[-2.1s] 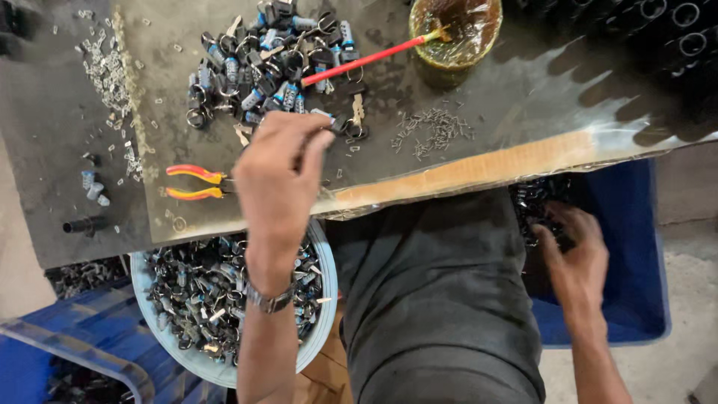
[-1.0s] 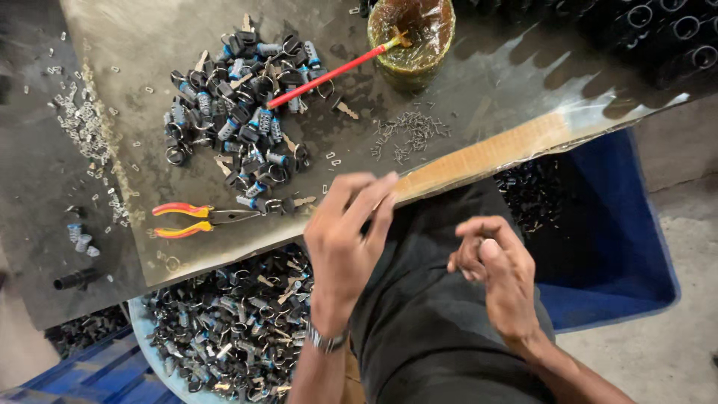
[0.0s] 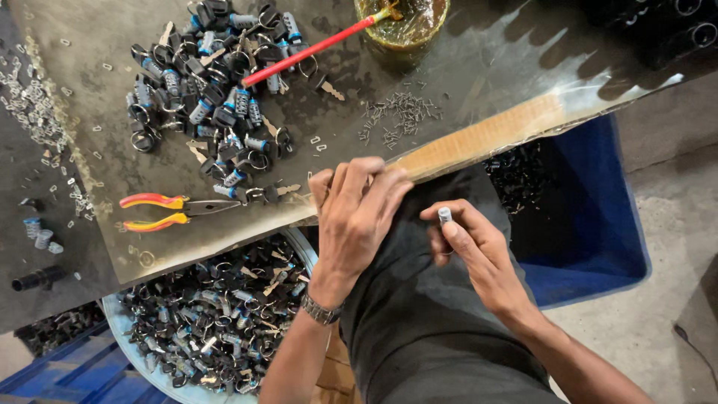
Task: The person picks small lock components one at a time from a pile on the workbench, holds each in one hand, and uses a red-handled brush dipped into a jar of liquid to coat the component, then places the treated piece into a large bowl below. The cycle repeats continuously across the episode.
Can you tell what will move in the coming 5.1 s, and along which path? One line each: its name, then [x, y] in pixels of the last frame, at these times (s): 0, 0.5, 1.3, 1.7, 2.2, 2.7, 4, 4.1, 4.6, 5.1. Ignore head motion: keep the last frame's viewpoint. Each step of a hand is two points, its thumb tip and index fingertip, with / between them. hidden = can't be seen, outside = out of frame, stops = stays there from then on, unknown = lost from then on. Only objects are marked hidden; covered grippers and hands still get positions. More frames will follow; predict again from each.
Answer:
red-handled brush: [317, 48] [317, 48] hidden hidden hidden hidden [355, 48] [336, 25] [324, 90] [320, 235]
lock cylinder with keys: [445, 219] [430, 231] [439, 244] [437, 263] [438, 287] [425, 260] [439, 226] [437, 226] [436, 212] [439, 212]
left hand: [407, 187]/[399, 169] [409, 251]/[400, 239] [416, 259]/[410, 250] [417, 284]/[412, 277] [417, 311]/[410, 308] [401, 283]/[393, 278] [361, 35]/outside [351, 12]/[347, 5] [332, 74]/[332, 67] [304, 238]/[307, 228]
right hand: [447, 223]/[425, 219] [431, 244]/[427, 225] [444, 243]/[424, 235] [444, 267]/[422, 256] [440, 291]/[425, 274] [431, 265]/[415, 253] [442, 232]/[427, 216] [440, 231]/[426, 214] [443, 220]/[428, 202] [450, 215]/[439, 210]

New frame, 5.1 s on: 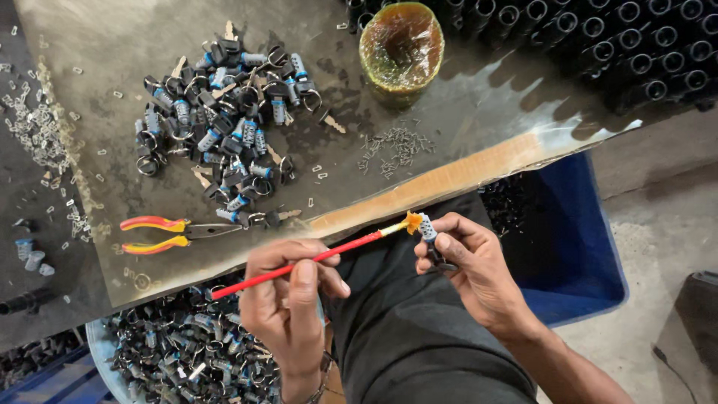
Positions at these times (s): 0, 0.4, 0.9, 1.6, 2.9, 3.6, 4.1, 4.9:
red-handled brush: [317, 257] [328, 256] [334, 254] [324, 90] stops
lock cylinder with keys: hidden hidden hidden [254, 178] [460, 259] [425, 258] [425, 266] [426, 266]
left hand: [304, 260]/[306, 251] [316, 256]/[319, 249] [324, 253]/[326, 246] [251, 169]/[244, 160] [402, 210]/[387, 177] [372, 249]/[367, 242] [408, 271]/[402, 259] [418, 271]/[409, 261]
right hand: [440, 238]/[430, 233] [440, 243]/[430, 236] [444, 241]/[435, 236] [533, 221]/[544, 202] [448, 261]/[436, 250] [428, 264]/[416, 250] [421, 286]/[435, 266] [423, 287]/[436, 270]

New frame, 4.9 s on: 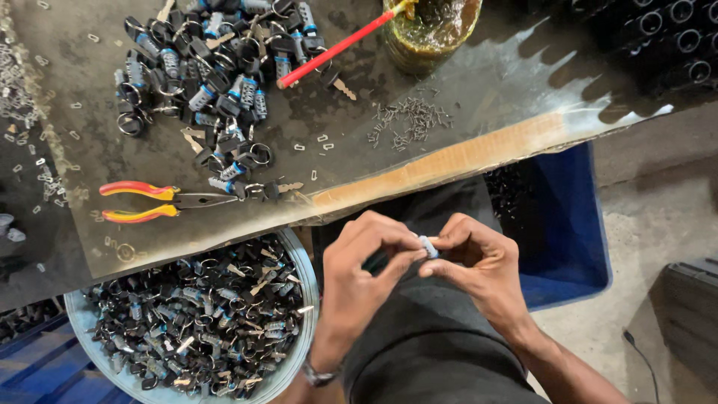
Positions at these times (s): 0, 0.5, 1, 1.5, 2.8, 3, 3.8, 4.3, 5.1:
red-handled brush: [343, 44] [334, 25] [314, 58] [302, 189] [302, 225] [288, 129] [335, 20] stops
lock cylinder with keys: [430, 248] [435, 244] [435, 224] [435, 208] [430, 216] [459, 209] hidden hidden hidden
lock cylinder with keys: hidden hidden hidden hidden hidden hidden [237, 170] [247, 189] [419, 249]
left hand: [423, 253]/[415, 242] [350, 21]/[344, 4] [335, 47]/[329, 33] [308, 183]/[307, 167] [306, 217]/[308, 209] [300, 125]/[297, 113] [254, 166]/[229, 152] [276, 180]/[258, 176] [364, 179]/[358, 151]
right hand: [424, 268]/[438, 252] [441, 251]/[439, 240] [440, 232]/[441, 221] [445, 215]/[445, 205] [438, 218]/[437, 213] [464, 221]/[469, 212] [451, 225]/[455, 204] [394, 253]/[396, 225] [420, 262]/[410, 228]

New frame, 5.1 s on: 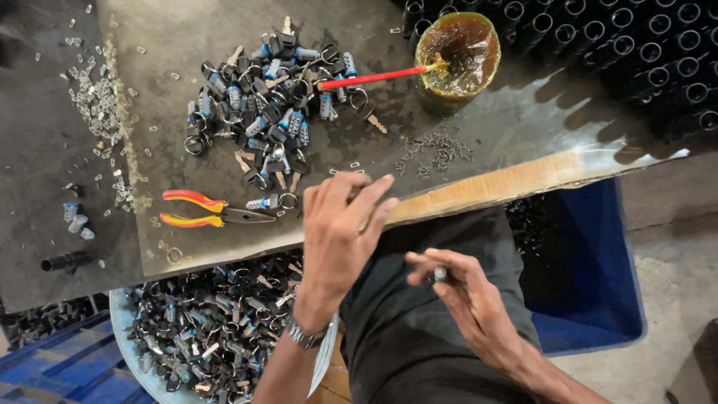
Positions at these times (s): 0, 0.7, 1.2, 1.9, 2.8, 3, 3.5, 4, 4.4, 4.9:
red-handled brush: [379, 76] [379, 76] [379, 76] [379, 76] [379, 76] [379, 76] [379, 76] [379, 76] [388, 70] [356, 123]
lock cylinder with keys: [439, 275] [444, 265] [453, 235] [443, 217] [445, 268] [441, 267] [443, 265] [453, 262] [465, 249] [464, 230]
left hand: [391, 205]/[386, 180] [394, 227]/[389, 219] [404, 236]/[397, 230] [380, 224]/[376, 220] [413, 267]/[407, 257] [414, 272]/[405, 262] [425, 271]/[417, 261] [443, 261]/[430, 243] [388, 64]/[382, 51] [356, 112]/[356, 105]
right hand: [439, 289]/[431, 254] [446, 274]/[437, 269] [428, 239]/[424, 230] [421, 215]/[425, 197] [454, 277]/[451, 262] [456, 268]/[444, 263] [455, 270]/[454, 261] [464, 266]/[457, 255] [476, 253]/[458, 233] [474, 238]/[457, 223]

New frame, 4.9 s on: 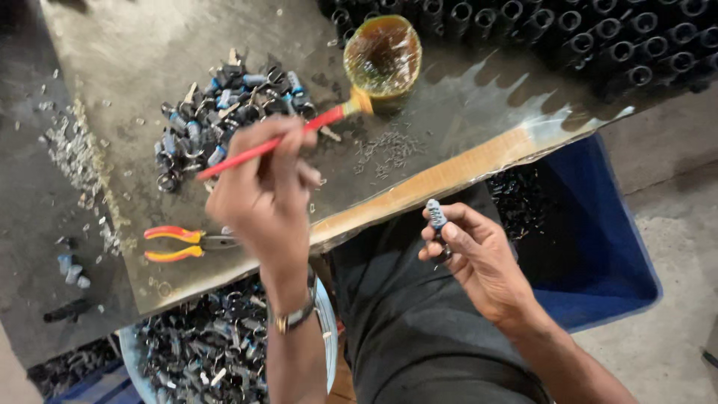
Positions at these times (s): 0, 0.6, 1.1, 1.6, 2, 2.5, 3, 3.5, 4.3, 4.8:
red-handled brush: [283, 139] [325, 264] [276, 217] [310, 99] stops
lock cylinder with keys: [438, 221] [431, 235] [460, 229] hidden hidden hidden hidden hidden hidden hidden
lock cylinder with keys: [298, 92] [298, 92] [298, 92] [298, 92] [310, 125] [411, 246] [428, 254] [419, 256] [419, 270] [419, 270]
left hand: [291, 128]/[291, 121] [324, 261]/[329, 253] [263, 222]/[269, 215] [291, 142]/[288, 121] [331, 170]/[328, 147] [372, 275]/[371, 251] [376, 230]/[372, 211] [395, 264]/[389, 254] [406, 270]/[401, 260] [409, 269]/[407, 255]
right hand: [447, 227]/[431, 215] [443, 233]/[431, 232] [469, 237]/[460, 228] [524, 224]/[533, 204] [422, 262]/[412, 247] [413, 258]/[393, 255] [432, 259]/[420, 261] [422, 271]/[416, 260] [424, 284]/[429, 263] [426, 283]/[425, 260]

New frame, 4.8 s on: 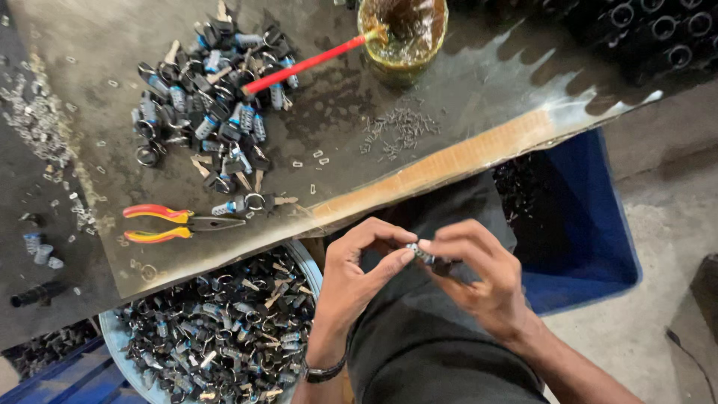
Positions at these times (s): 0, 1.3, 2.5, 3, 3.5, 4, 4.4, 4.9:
red-handled brush: [314, 61] [328, 237] [306, 206] [297, 40] stops
lock cylinder with keys: [424, 255] [436, 228] [454, 223] hidden hidden hidden hidden hidden
lock cylinder with keys: hidden hidden hidden hidden hidden [288, 165] [419, 253] [427, 236]
left hand: [412, 252]/[410, 238] [324, 235]/[322, 225] [309, 202]/[305, 195] [195, 106]/[181, 90] [299, 142]/[279, 115] [311, 166]/[287, 140] [387, 198]/[377, 169] [375, 218]/[369, 208]
right hand: [428, 266]/[429, 243] [443, 240]/[438, 228] [458, 235]/[454, 223] [529, 199]/[546, 180] [453, 229]/[451, 209] [428, 249]/[426, 224] [401, 262]/[395, 267] [432, 245]/[414, 235]

